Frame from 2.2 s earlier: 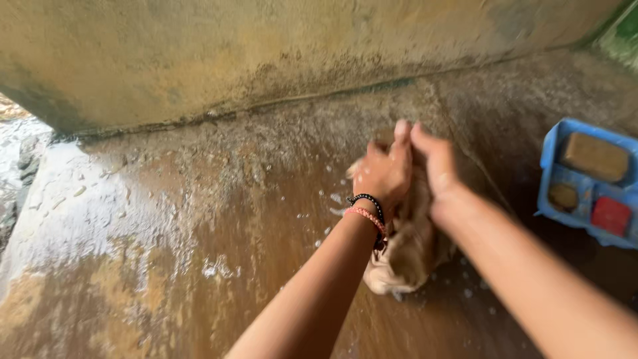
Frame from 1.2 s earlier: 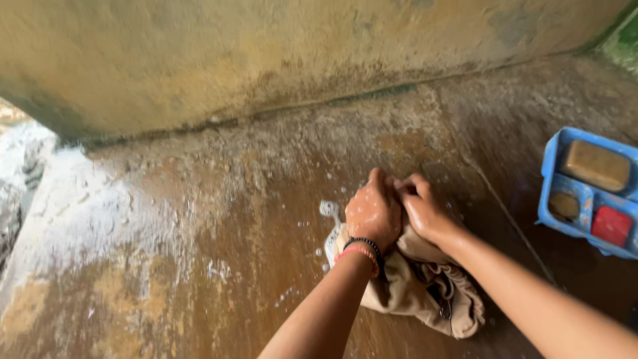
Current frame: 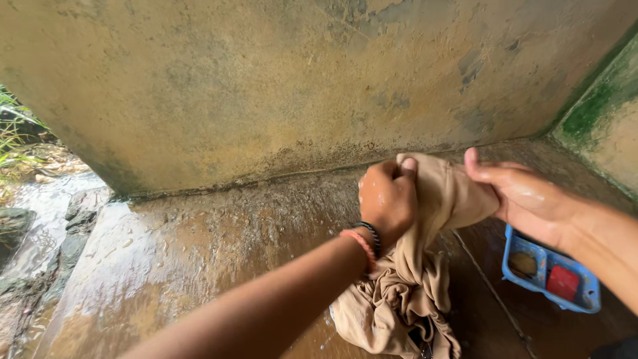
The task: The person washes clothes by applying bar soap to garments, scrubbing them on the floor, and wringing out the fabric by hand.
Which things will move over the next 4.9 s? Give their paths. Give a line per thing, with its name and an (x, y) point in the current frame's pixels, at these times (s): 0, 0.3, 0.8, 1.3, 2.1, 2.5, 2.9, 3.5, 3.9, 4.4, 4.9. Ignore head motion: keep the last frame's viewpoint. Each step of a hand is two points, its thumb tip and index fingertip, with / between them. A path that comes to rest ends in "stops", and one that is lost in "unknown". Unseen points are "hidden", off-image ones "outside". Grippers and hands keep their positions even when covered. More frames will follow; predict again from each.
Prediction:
beige garment: (411, 257) (396, 279) (421, 313) (432, 301) (417, 278) (426, 296) (424, 296) (413, 305) (423, 306) (436, 301) (435, 297)
left hand: (416, 159)/(413, 174) (482, 196)/(460, 210) (454, 186)/(452, 200) (452, 189)/(461, 204) (393, 164)/(405, 176) (442, 173)/(408, 188) (408, 173)/(415, 188) (412, 174)/(430, 187) (444, 187)/(458, 197) (440, 191)/(452, 204) (436, 187)/(455, 204)
right hand: (459, 163)/(446, 179) (436, 124)/(454, 174) (405, 181)/(421, 216) (422, 151)/(439, 187) (448, 202)/(432, 214) (441, 183)/(434, 186) (446, 162)/(448, 194) (410, 175)/(432, 212) (420, 167)/(443, 208) (417, 159)/(434, 197) (429, 158)/(442, 198)

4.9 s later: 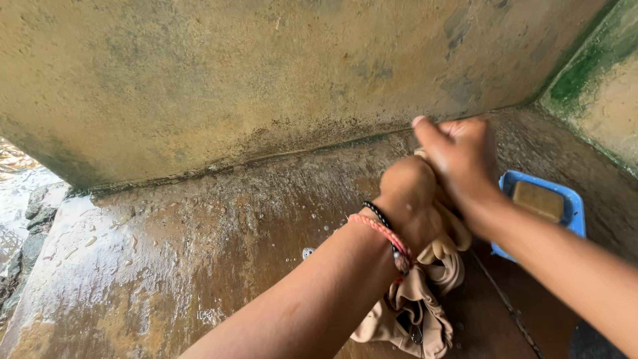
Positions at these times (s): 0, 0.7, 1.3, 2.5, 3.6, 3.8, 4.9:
beige garment: (424, 279) (429, 276) (423, 270) (411, 297) (418, 306) (410, 292) (402, 275)
left hand: (425, 159)/(445, 176) (427, 164)/(444, 179) (417, 130)/(423, 166) (443, 167)/(455, 178) (442, 183)/(458, 189) (434, 173)/(454, 184) (392, 222)/(382, 204)
right hand: (416, 125)/(431, 170) (422, 124)/(442, 166) (430, 139)/(420, 152) (422, 133)/(443, 186) (418, 147)/(427, 196) (419, 133)/(440, 182) (401, 252)/(411, 237)

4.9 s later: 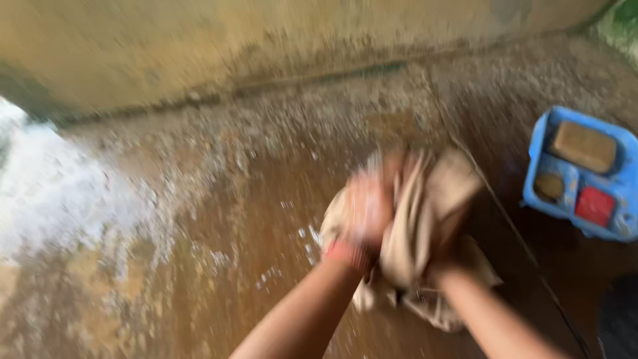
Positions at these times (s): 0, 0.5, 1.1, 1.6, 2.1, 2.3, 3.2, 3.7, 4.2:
beige garment: (417, 229) (428, 231) (416, 202) (396, 230) (383, 213) (400, 209) (370, 203) (400, 207) (399, 220)
left hand: (408, 166)/(396, 145) (421, 118)/(415, 116) (430, 91)/(409, 116) (398, 142)/(363, 139) (382, 187)/(353, 143) (409, 125)/(383, 115) (422, 134)/(400, 113) (404, 122)/(361, 133) (407, 148)/(391, 137)
right hand: (417, 202)/(430, 185) (440, 87)/(411, 118) (443, 108)/(413, 129) (409, 144)/(411, 136) (396, 173)/(410, 165) (413, 105)/(388, 131) (434, 121)/(410, 122) (430, 121)/(398, 145) (402, 128)/(382, 145)

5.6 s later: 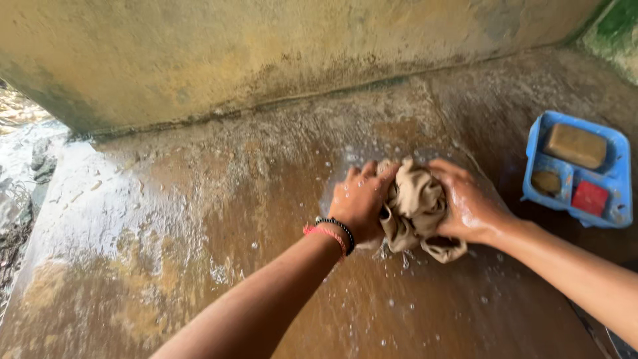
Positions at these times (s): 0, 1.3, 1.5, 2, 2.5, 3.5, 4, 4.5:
beige garment: (415, 207) (345, 115) stops
left hand: (386, 225)/(401, 162) (510, 51)/(505, 37) outside outside outside outside outside unknown
right hand: (417, 228)/(418, 172) (520, 33)/outside outside outside (630, 321)/(621, 313) outside outside outside

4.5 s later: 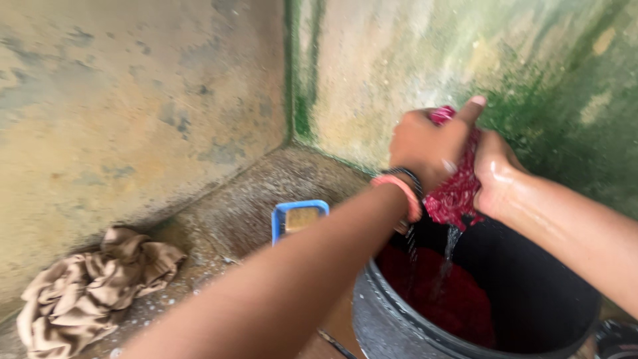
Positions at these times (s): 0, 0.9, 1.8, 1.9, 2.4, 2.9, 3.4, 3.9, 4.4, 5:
pink-red patterned garment: (454, 175) (137, 232) (132, 284) (139, 267) (193, 317) (178, 338) (206, 358) (178, 339) (178, 339) (199, 356)
large brown soap bar: (302, 219) (302, 219) (302, 219) (302, 219) (302, 219) (302, 219) (302, 219) (327, 214) (330, 218) (201, 289)
left hand: (474, 106)/(452, 139) outside/(25, 146) (5, 309)/outside outside (83, 342)/(80, 330) outside (213, 269)/(206, 274) (299, 221)/(296, 220) (289, 236)/(287, 224) (190, 349)/(155, 299)
right hand: (468, 131)/(437, 137) (169, 115)/(188, 133) (134, 64)/(137, 73) (148, 44)/(150, 50) (191, 267)/(184, 255) (205, 314)/(202, 303) (258, 242)/(244, 237) (318, 214)/(328, 211) (320, 210)/(341, 190) (208, 241)/(193, 274)

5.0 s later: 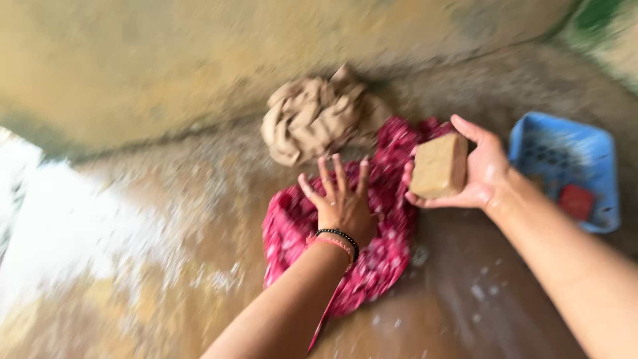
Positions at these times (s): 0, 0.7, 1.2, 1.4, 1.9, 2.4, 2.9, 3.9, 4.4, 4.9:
pink-red patterned garment: (359, 224) (350, 210) (352, 220) (366, 223) (361, 209) (428, 156) (393, 180) (394, 188) (396, 193) (421, 207)
large brown soap bar: (439, 167) (342, 202) (364, 199) (399, 167) (473, 189) (532, 143) (382, 184) (371, 196) (469, 190) (494, 175)
left hand: (380, 217)/(363, 155) (320, 244)/(318, 214) (317, 235)/(317, 233) (350, 234)/(339, 225) (387, 171)/(386, 170) (433, 200)/(420, 200) (371, 251)/(365, 246) (369, 251)/(358, 243) (423, 218)/(417, 187) (424, 229)/(410, 225)
right hand: (457, 117)/(418, 147) (352, 178)/(357, 195) (364, 195)/(373, 201) (397, 183)/(403, 151) (471, 158)/(462, 157) (528, 109)/(524, 104) (372, 196)/(370, 175) (375, 208)/(350, 203) (461, 161)/(463, 163) (470, 157)/(482, 154)

